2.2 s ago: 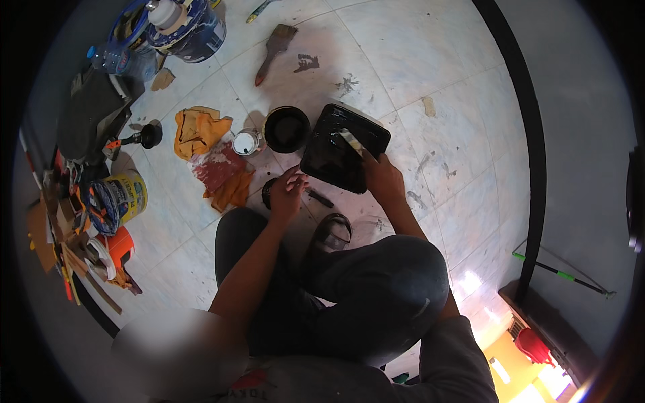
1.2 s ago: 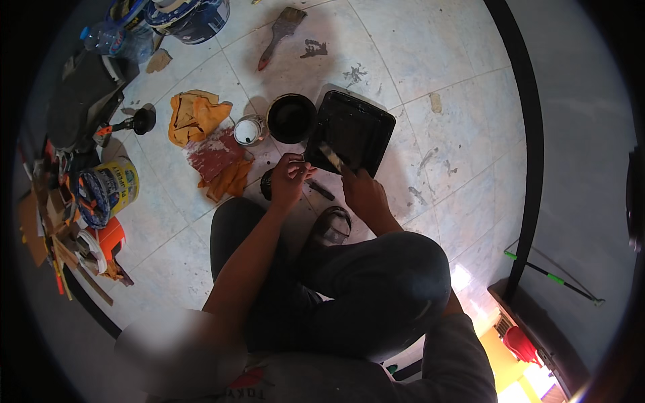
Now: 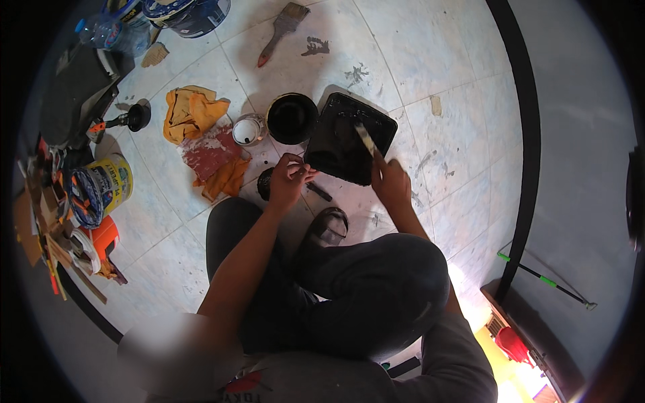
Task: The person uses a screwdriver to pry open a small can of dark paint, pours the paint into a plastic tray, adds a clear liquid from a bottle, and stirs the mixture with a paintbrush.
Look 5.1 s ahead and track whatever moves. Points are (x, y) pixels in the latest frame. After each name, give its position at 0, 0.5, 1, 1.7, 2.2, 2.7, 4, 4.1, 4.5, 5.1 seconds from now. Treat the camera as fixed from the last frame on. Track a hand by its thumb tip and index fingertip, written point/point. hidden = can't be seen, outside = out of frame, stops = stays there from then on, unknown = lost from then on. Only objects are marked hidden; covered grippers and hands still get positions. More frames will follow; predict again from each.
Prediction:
black plastic paint tray: (351, 138) (349, 136) (352, 136) (351, 136) (353, 135) (355, 135) (440, 260) (441, 280) (422, 296) (371, 295)
paintbrush with cream handle: (368, 142) (354, 161) (359, 138) (371, 158) (365, 124) (367, 163) (511, 359) (449, 394) outside outside
left hand: (307, 165)/(302, 162) (306, 165)/(301, 162) (309, 165)/(304, 162) (311, 166)/(306, 163) (313, 165)/(308, 163) (317, 165)/(310, 164) (375, 333)/(377, 266) (367, 344)/(369, 281) (344, 357)/(332, 287) (310, 351)/(281, 282)
right hand: (372, 166)/(372, 153) (362, 181)/(361, 165) (366, 165)/(365, 152) (375, 178)/(377, 167) (377, 147)/(375, 134) (378, 183)/(379, 168) (495, 357)/(510, 366) (446, 379)/outside outside outside

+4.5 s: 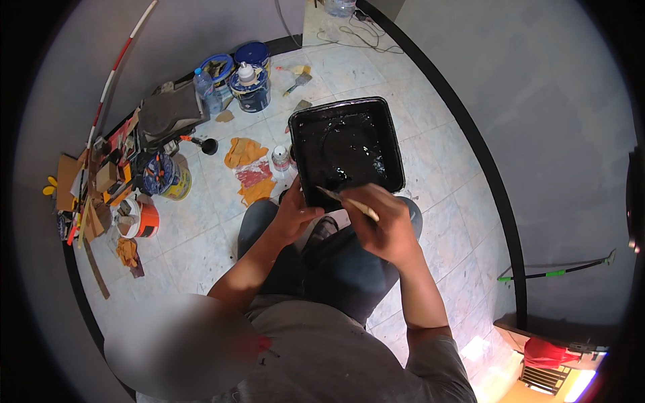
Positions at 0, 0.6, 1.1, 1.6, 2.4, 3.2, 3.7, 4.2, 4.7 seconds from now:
black plastic paint tray: (347, 152) (324, 145) (298, 128) (312, 125) (300, 112) (303, 103) (301, 115) (301, 111) (298, 106)
paintbrush with cream handle: (349, 203) (355, 163) (327, 133) (330, 134) (317, 112) (317, 96) (317, 120) (317, 92) (341, 113)
left hand: (321, 213)/(314, 170) (301, 202)/(293, 165) (275, 173)/(274, 143) (281, 177)/(285, 145) (268, 158)/(280, 133) (268, 152)/(278, 125) (265, 166)/(277, 135) stops
right hand: (357, 203)/(352, 194) (366, 160)/(363, 156) (338, 127)/(336, 124) (332, 125)/(330, 125) (321, 103)/(321, 103) (324, 89)/(326, 90) (322, 101)/(325, 103) (327, 85)/(327, 88) (344, 97)/(343, 97)

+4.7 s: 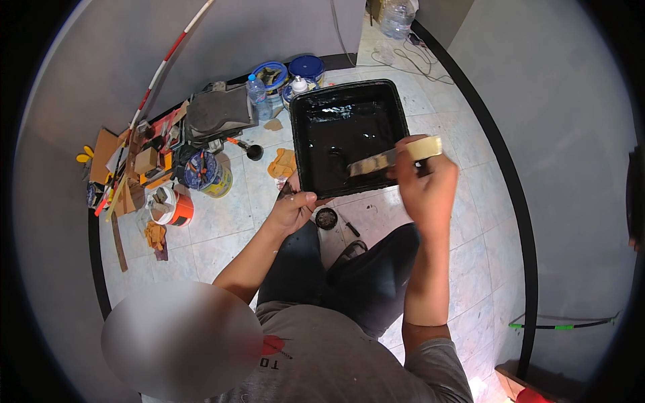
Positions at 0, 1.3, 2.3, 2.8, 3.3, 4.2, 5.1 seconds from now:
paintbrush with cream handle: (392, 157) (364, 158) (357, 104) (358, 108) (335, 125) (392, 138) (417, 127)
left hand: (314, 195)/(322, 160) (317, 188)/(324, 155) (319, 187)/(327, 156) (322, 192)/(329, 158) (320, 186)/(326, 154) stops
right hand: (396, 142)/(396, 141) (373, 147)/(373, 145) (367, 97)/(369, 101) (363, 96)/(365, 101) (345, 129)/(336, 118) (395, 140)/(394, 135) (419, 120)/(416, 123)

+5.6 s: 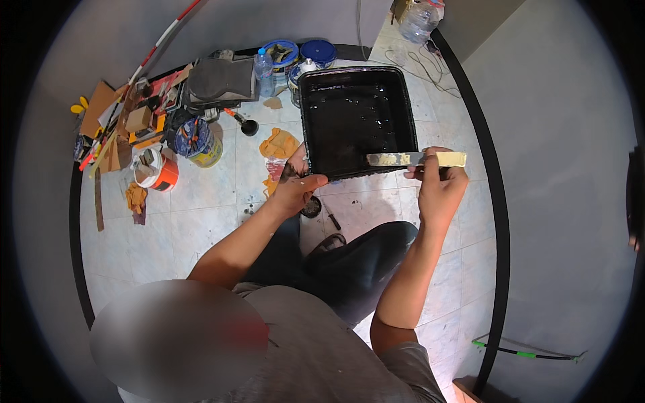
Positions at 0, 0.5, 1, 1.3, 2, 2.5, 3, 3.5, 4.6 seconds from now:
black plastic paint tray: (357, 122) (363, 122) (359, 121) (357, 118) (353, 115) (355, 114) (342, 114) (332, 127) (345, 108)
paintbrush with cream handle: (413, 159) (404, 161) (389, 149) (380, 150) (387, 141) (388, 134) (365, 126) (344, 136) (362, 133)
left hand: (326, 180)/(325, 136) (333, 179)/(330, 136) (329, 175)/(326, 136) (330, 170)/(327, 133) (324, 169)/(325, 134) (324, 168)/(327, 135) (305, 160)/(313, 135) (295, 171)/(308, 150) (306, 150)/(321, 132)
right hand: (429, 152)/(422, 151) (413, 149)/(407, 149) (393, 140)/(388, 142) (387, 138)/(384, 139) (389, 134)/(386, 136) (393, 132)/(391, 133) (369, 124)/(369, 127) (358, 129)/(358, 132) (368, 122)/(369, 125)

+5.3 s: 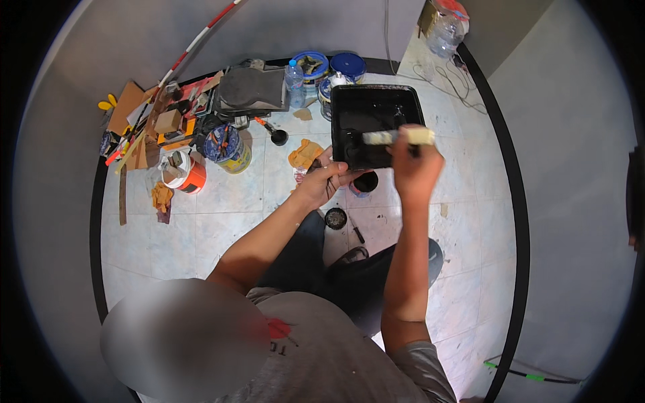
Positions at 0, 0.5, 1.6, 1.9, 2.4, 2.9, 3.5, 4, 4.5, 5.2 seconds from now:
black plastic paint tray: (377, 126) (377, 134) (397, 142) (393, 139) (402, 125) (414, 120) (424, 124) (422, 126) (422, 121) (426, 138)
paintbrush with cream handle: (395, 137) (396, 144) (398, 143) (388, 141) (390, 113) (403, 103) (425, 109) (422, 114) (423, 120) (435, 154)
left hand: (345, 166)/(355, 142) (344, 175)/(353, 150) (363, 185)/(366, 153) (360, 181)/(365, 150) (355, 151)/(371, 143) (367, 137)/(381, 135) (380, 146)/(393, 133) (377, 145)/(393, 139) (377, 135)/(392, 135) (382, 161)/(395, 148)
right hand: (402, 135)/(402, 137) (407, 141)/(407, 141) (405, 140)/(404, 140) (398, 135)/(398, 137) (393, 101)/(399, 104) (409, 88)/(413, 92) (431, 100)/(435, 107) (433, 106)/(436, 111) (432, 106)/(433, 113) (436, 145)/(437, 146)

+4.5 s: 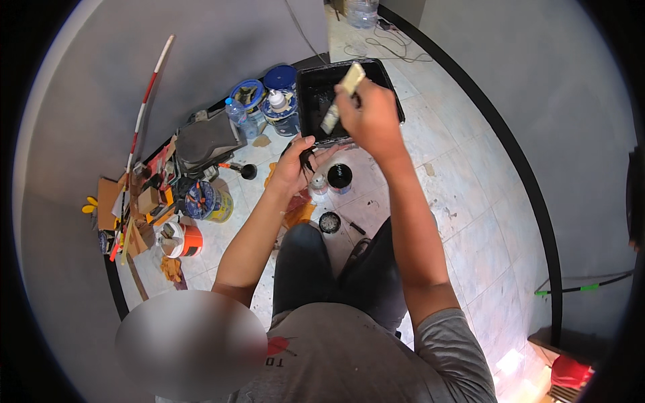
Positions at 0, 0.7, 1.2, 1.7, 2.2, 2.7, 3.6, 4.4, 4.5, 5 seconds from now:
black plastic paint tray: (349, 102) (358, 115) (355, 119) (354, 124) (350, 124) (345, 127) (338, 122) (340, 124) (345, 123) (349, 124)
paintbrush with cream handle: (341, 102) (360, 129) (333, 108) (388, 107) (372, 127) (377, 138) (384, 125) (370, 118) (384, 132) (389, 133)
left hand: (311, 136)/(329, 128) (325, 158)/(335, 139) (319, 164)/(329, 147) (325, 171)/(335, 150) (326, 170)/(332, 147) (322, 173)/(325, 147) (319, 175)/(324, 151) (327, 182)/(323, 149) (328, 181)/(325, 152) (338, 178)/(332, 149)
right hand: (342, 85)/(348, 90) (356, 121)/(358, 121) (331, 98)/(338, 99) (385, 96)/(390, 104) (382, 121)/(385, 125) (387, 124)/(387, 128) (387, 117)/(386, 117) (386, 139)/(369, 121) (398, 153)/(379, 133) (390, 142)/(385, 129)

